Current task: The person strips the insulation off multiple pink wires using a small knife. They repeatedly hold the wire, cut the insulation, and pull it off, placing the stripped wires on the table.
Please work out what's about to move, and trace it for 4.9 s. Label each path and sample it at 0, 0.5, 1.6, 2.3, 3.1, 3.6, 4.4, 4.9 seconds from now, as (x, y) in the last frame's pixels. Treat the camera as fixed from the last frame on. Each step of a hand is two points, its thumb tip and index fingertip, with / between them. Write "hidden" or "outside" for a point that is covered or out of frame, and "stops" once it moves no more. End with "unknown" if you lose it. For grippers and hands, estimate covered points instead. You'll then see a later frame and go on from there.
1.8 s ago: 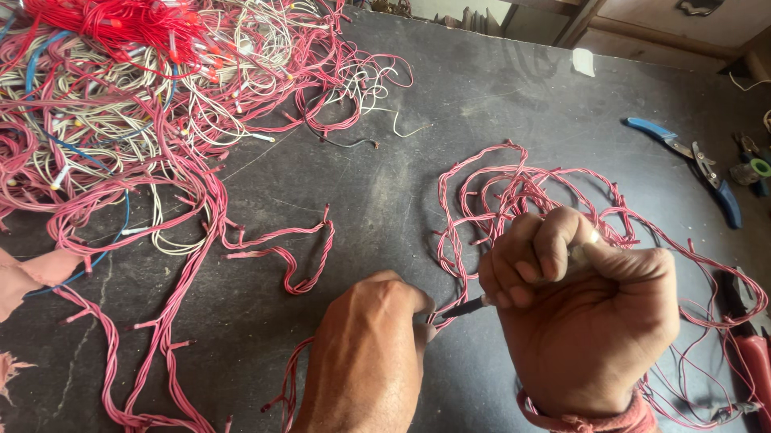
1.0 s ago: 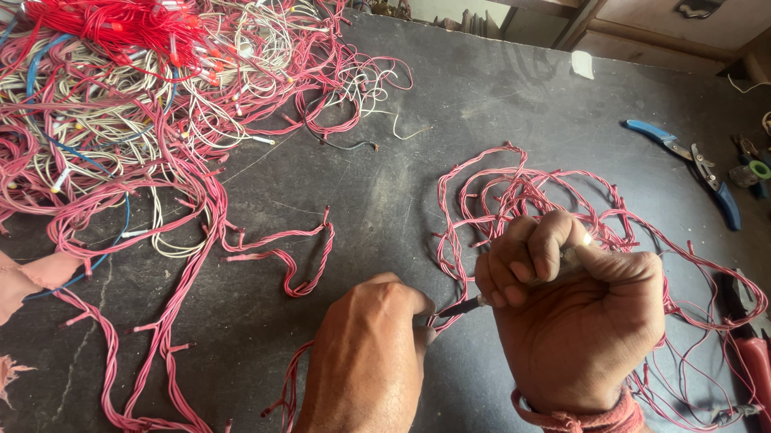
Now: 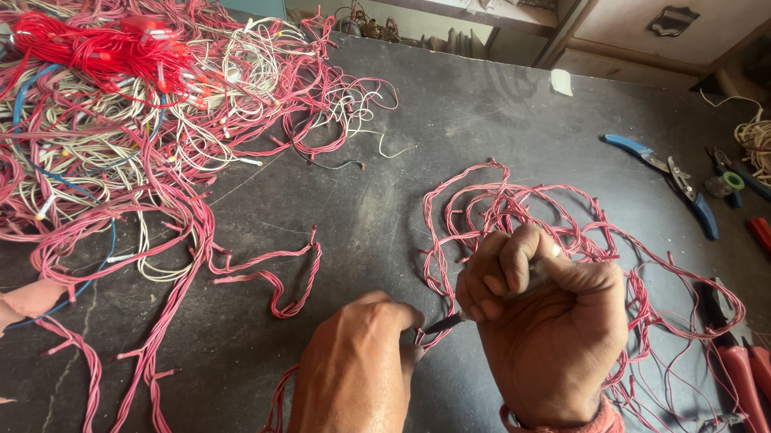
right hand: (564, 253)/(526, 285) (577, 263)/(530, 286) (573, 265)/(529, 289) (573, 269)/(528, 289) (576, 268)/(532, 289) (575, 268)/(531, 289) (582, 276)/(537, 292) (575, 272)/(531, 292)

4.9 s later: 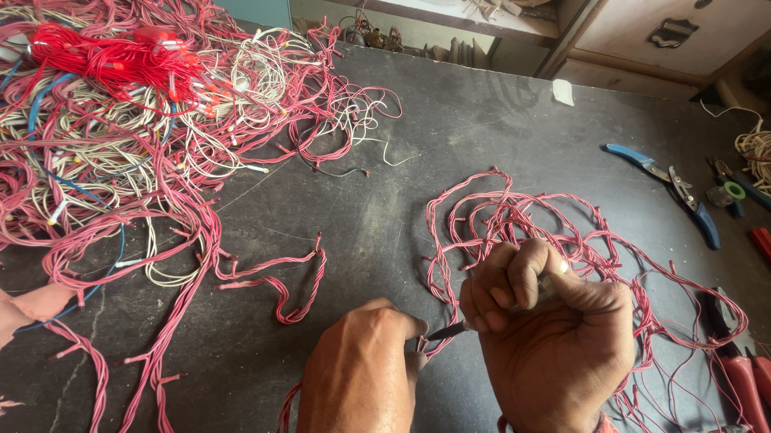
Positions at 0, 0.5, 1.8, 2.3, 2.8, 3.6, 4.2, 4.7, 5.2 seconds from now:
long twisted pink wire: (505, 227) (504, 228) (503, 229) (498, 232) (498, 231) (498, 234) (507, 230) (522, 218) (516, 246)
left hand: (408, 358)/(417, 333) (408, 359)/(417, 334) (408, 357)/(415, 334) (404, 353)/(415, 334) (407, 350)/(415, 333) (405, 353)/(415, 336) (409, 373)/(416, 337) (419, 358)/(423, 320) (414, 358)/(404, 314)
right hand: (576, 279)/(532, 299) (575, 280)/(534, 301) (574, 280)/(530, 300) (573, 276)/(531, 300) (572, 274)/(531, 298) (571, 279)/(530, 300) (550, 275)/(508, 301) (572, 263)/(526, 285) (444, 361)/(434, 328)

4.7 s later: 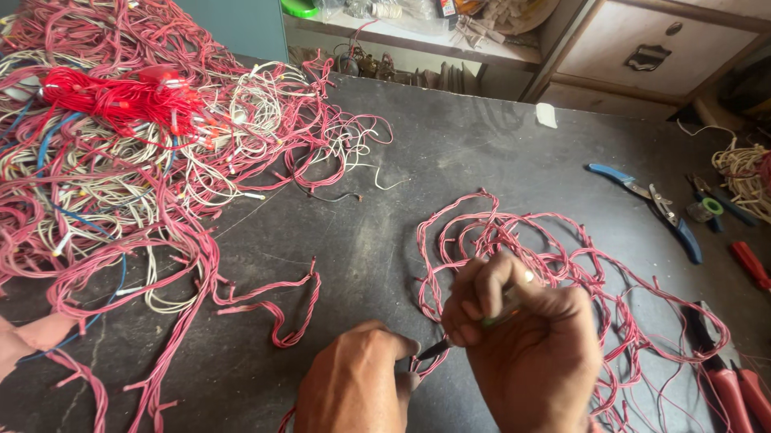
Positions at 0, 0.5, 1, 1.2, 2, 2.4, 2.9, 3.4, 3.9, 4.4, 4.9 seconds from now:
small knife: (445, 344) (458, 356) (481, 339) (492, 331) (527, 305) (432, 363) (448, 351) (447, 347) (437, 358) (488, 333) (448, 333)
long twisted pink wire: (500, 241) (494, 268) (501, 272) (495, 269) (502, 260) (499, 272) (492, 275) (493, 272) (492, 274) (476, 270) (472, 252)
left hand: (406, 378)/(409, 341) (400, 379)/(390, 336) (309, 319)/(298, 312) (283, 352)/(262, 354) (317, 401)/(297, 386) (359, 388)/(346, 372) (367, 355)/(353, 352) (375, 338)/(369, 342) (365, 335)/(360, 336) (368, 342)/(361, 338) (363, 339)/(357, 330)
right hand: (540, 287)/(499, 308) (428, 381)/(420, 348) (428, 373)/(422, 362) (430, 365)/(424, 350) (479, 326)/(481, 309) (389, 366)/(364, 330) (413, 369)/(405, 353) (398, 361)/(401, 347) (404, 373)/(393, 353) (580, 257)/(544, 289) (581, 300)/(531, 331)

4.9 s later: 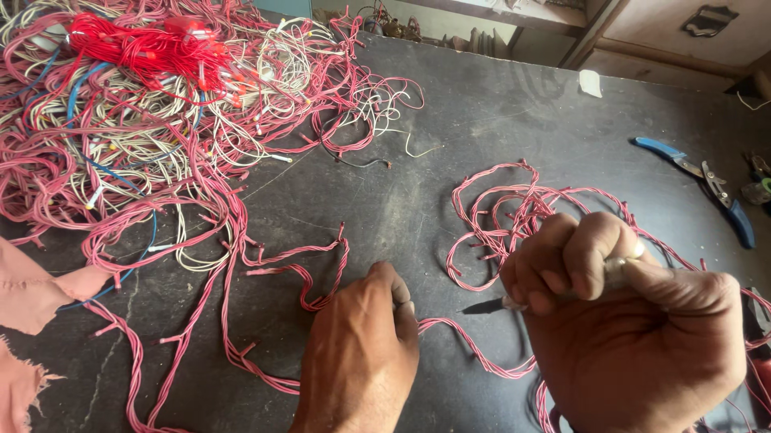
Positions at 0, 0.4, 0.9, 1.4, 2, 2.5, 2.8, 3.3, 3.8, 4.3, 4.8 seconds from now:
small knife: (504, 303) (464, 316) (466, 315) (461, 313) (460, 313) (459, 315) (486, 303) (474, 326) (468, 329) (570, 288) (576, 290)
long twisted pink wire: (524, 223) (530, 223) (529, 222) (529, 223) (528, 221) (538, 220) (537, 210) (554, 238) (535, 241) (532, 232) (529, 208)
left hand: (403, 306)/(397, 297) (405, 303)/(396, 295) (414, 303)/(392, 303) (415, 302)/(394, 305) (413, 304)/(392, 307) (414, 309)/(391, 306) (414, 308)/(391, 304) (411, 306)/(395, 300) (256, 286)/(241, 289) (259, 353)/(258, 310) (403, 322)/(390, 306)
right hand: (667, 274)/(601, 305) (592, 296)/(547, 312) (600, 296)/(551, 318) (589, 292)/(543, 307) (588, 292)/(541, 310) (580, 293)/(532, 302) (659, 280)/(601, 303) (440, 333)/(430, 317) (444, 334)/(431, 317) (505, 292)/(506, 284) (499, 294)/(474, 254)

